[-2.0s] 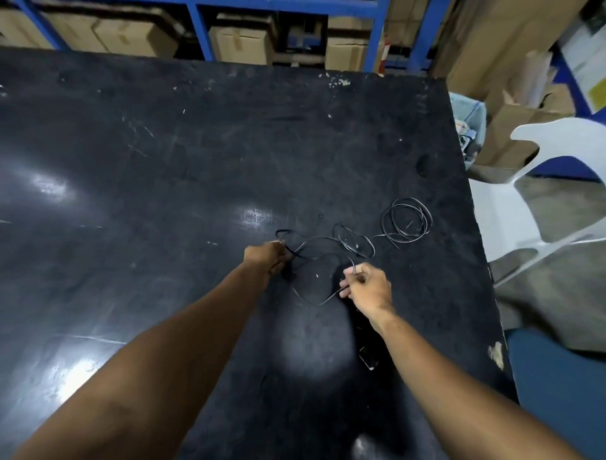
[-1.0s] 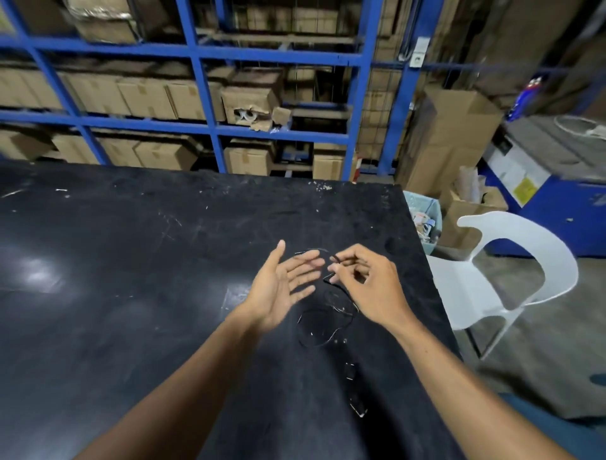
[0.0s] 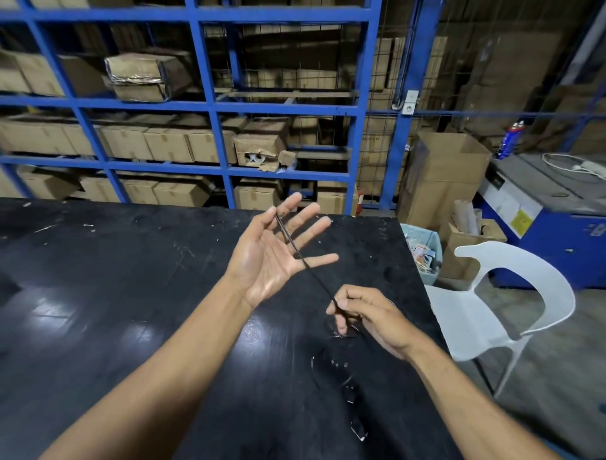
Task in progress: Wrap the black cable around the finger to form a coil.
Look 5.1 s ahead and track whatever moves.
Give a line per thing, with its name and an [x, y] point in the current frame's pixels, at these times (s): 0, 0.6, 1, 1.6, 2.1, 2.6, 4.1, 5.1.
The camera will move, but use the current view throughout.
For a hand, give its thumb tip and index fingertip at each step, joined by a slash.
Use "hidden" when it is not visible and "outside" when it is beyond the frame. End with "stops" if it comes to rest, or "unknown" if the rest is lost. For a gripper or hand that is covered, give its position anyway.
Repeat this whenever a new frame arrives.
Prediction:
black cable: [322, 289] [307, 286] [303, 278] [286, 245] [276, 230] [301, 264] [289, 264] [266, 198]
left hand: [283, 212]/[308, 204] [322, 258]/[347, 264] [309, 249]/[327, 252] [268, 187]/[286, 172] [269, 175]/[296, 161] [314, 239]/[332, 238] [301, 236]/[324, 236] [257, 163]/[277, 149]
right hand: [336, 304]/[331, 314] [338, 250]/[347, 253] [318, 241]/[319, 247] [318, 286]/[304, 292] [325, 252]/[324, 270] [314, 230]/[324, 227] [311, 221]/[322, 223] [301, 269]/[288, 264]

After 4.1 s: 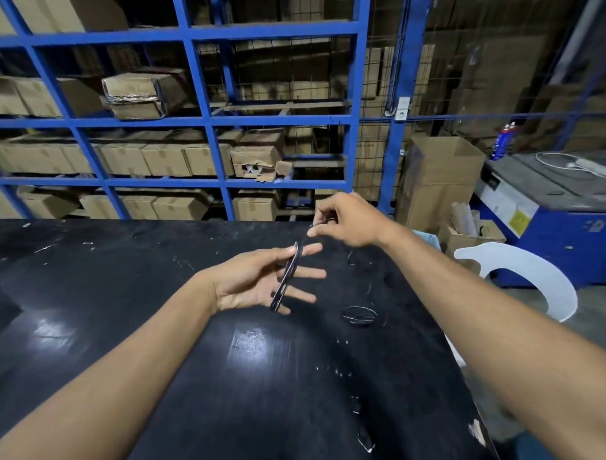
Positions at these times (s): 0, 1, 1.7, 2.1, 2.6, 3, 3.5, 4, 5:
black cable: [287, 276] [261, 212] [290, 279] [280, 255] [257, 216] [274, 225] [283, 286] [268, 240] [271, 246]
left hand: [297, 248]/[320, 247] [251, 179]/[270, 164] [302, 255]/[322, 256] [281, 227]/[299, 225] [247, 185]/[266, 173] [271, 190]/[300, 176] [290, 259]/[312, 258] [261, 214]/[278, 204] [275, 212]/[308, 203]
right hand: [308, 232]/[318, 234] [300, 280]/[286, 276] [300, 241]/[322, 231] [295, 238]/[286, 230] [294, 273]/[281, 256] [302, 282]/[296, 291] [291, 245]/[309, 235] [290, 243]/[278, 226] [296, 257]/[294, 265]

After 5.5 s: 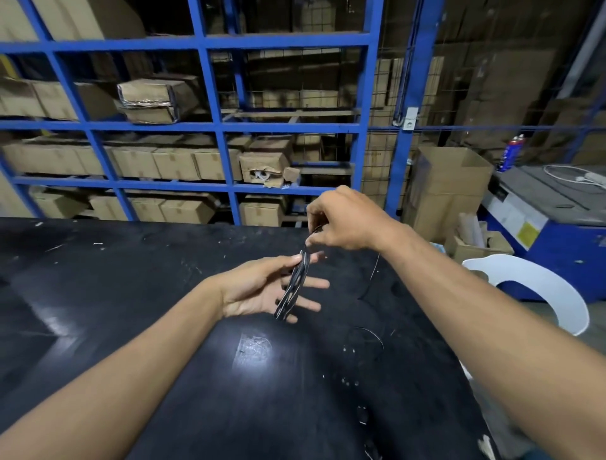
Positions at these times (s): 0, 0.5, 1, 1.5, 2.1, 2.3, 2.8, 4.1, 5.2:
black cable: [294, 285] [295, 285] [294, 286] [279, 243] [265, 231] [275, 262] [280, 282] [266, 253] [241, 220]
left hand: [303, 257]/[324, 258] [307, 259]/[317, 272] [302, 259]/[319, 261] [271, 217]/[288, 209] [266, 203]/[297, 189] [284, 232]/[319, 227] [283, 252]/[303, 251] [269, 221]/[302, 215] [227, 197]/[245, 186]
right hand: [303, 242]/[316, 235] [301, 246]/[306, 245] [309, 239]/[313, 242] [310, 253]/[296, 236] [301, 291]/[298, 306] [312, 277]/[320, 284] [297, 236]/[300, 242] [279, 231]/[287, 241] [281, 286]/[266, 278]

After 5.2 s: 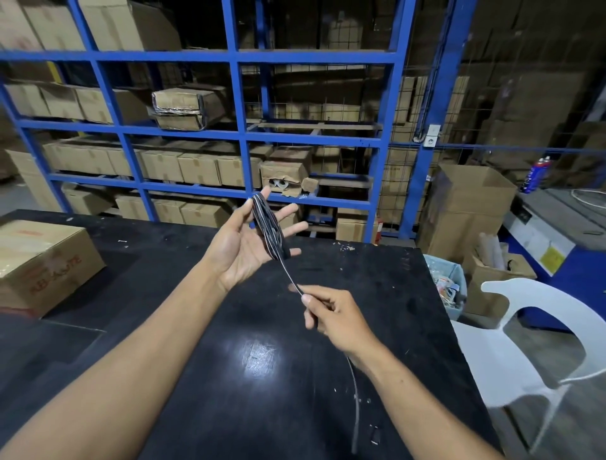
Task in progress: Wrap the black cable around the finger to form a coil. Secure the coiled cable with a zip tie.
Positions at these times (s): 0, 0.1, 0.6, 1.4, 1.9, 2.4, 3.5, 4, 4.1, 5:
black cable: [270, 228] [271, 228] [298, 295] [298, 267] [294, 261] [303, 273] [323, 308] [334, 317] [338, 319] [351, 383]
left hand: [259, 205]/[275, 196] [260, 204]/[279, 193] [302, 267]/[329, 266] [287, 241]/[302, 233] [282, 238]/[298, 229] [292, 252]/[290, 262] [318, 274]/[308, 292] [335, 277]/[331, 304] [340, 283]/[333, 302] [350, 354]/[340, 373]
right hand: [304, 295]/[290, 285] [310, 298]/[296, 298] [319, 269]/[327, 275] [318, 278]/[306, 261] [312, 296]/[315, 290] [309, 312]/[322, 288] [334, 295]/[340, 274] [340, 293]/[343, 283] [345, 297]/[349, 286] [409, 413]/[405, 411]

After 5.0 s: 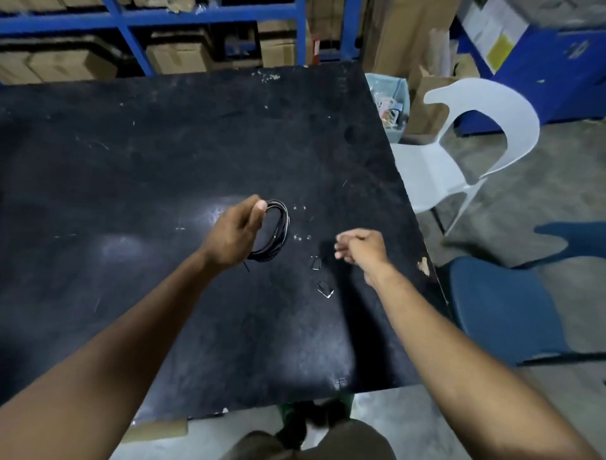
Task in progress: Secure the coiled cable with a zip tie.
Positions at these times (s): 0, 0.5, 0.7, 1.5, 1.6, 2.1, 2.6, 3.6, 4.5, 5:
black cable: [270, 231] [265, 240] [266, 240] [279, 201] [279, 201] [286, 192] [298, 192] [305, 208] [298, 238] [298, 237]
black strap tie with metal buckle: [315, 263] [313, 260] [308, 253] [283, 204] [283, 200] [271, 179] [292, 177] [299, 168] [311, 203] [312, 198]
left hand: [264, 201]/[255, 224] [259, 212]/[251, 236] [259, 211]/[252, 234] [269, 186]/[263, 206] [271, 188]/[265, 207] [276, 195]/[273, 211] [291, 192]/[285, 208] [303, 177]/[293, 202] [306, 208]/[298, 232] [308, 194]/[300, 228]
right hand: [341, 241]/[336, 240] [314, 269]/[313, 266] [310, 258]/[310, 257] [288, 217]/[291, 215] [289, 210]/[292, 209] [292, 203]/[298, 201] [305, 202]/[316, 205] [322, 193]/[326, 196] [324, 196]/[324, 192] [319, 190]/[322, 179]

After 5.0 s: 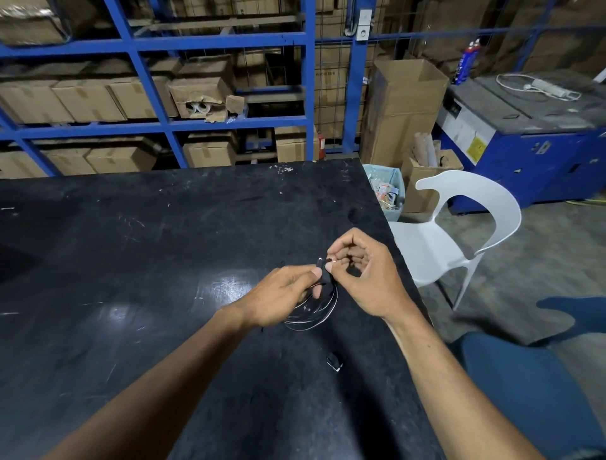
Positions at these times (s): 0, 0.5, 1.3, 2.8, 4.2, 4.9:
black cable: [312, 305] [311, 304] [293, 251] [315, 291] [296, 323] [288, 328]
black strap tie with metal buckle: [324, 272] [323, 269] [265, 235] [317, 322] [305, 355] [297, 359]
black strap tie with metal buckle: [334, 362] [334, 362] [334, 362] [334, 362] [336, 358] [330, 323]
left hand: [320, 269]/[313, 298] [316, 267]/[310, 292] [269, 241]/[277, 257] [322, 253]/[321, 278] [285, 296]/[286, 311] [281, 300]/[282, 320]
right hand: [329, 266]/[331, 258] [323, 266]/[328, 244] [307, 279]/[310, 278] [328, 264]/[331, 259] [334, 359]/[340, 359] [340, 334]/[324, 334]

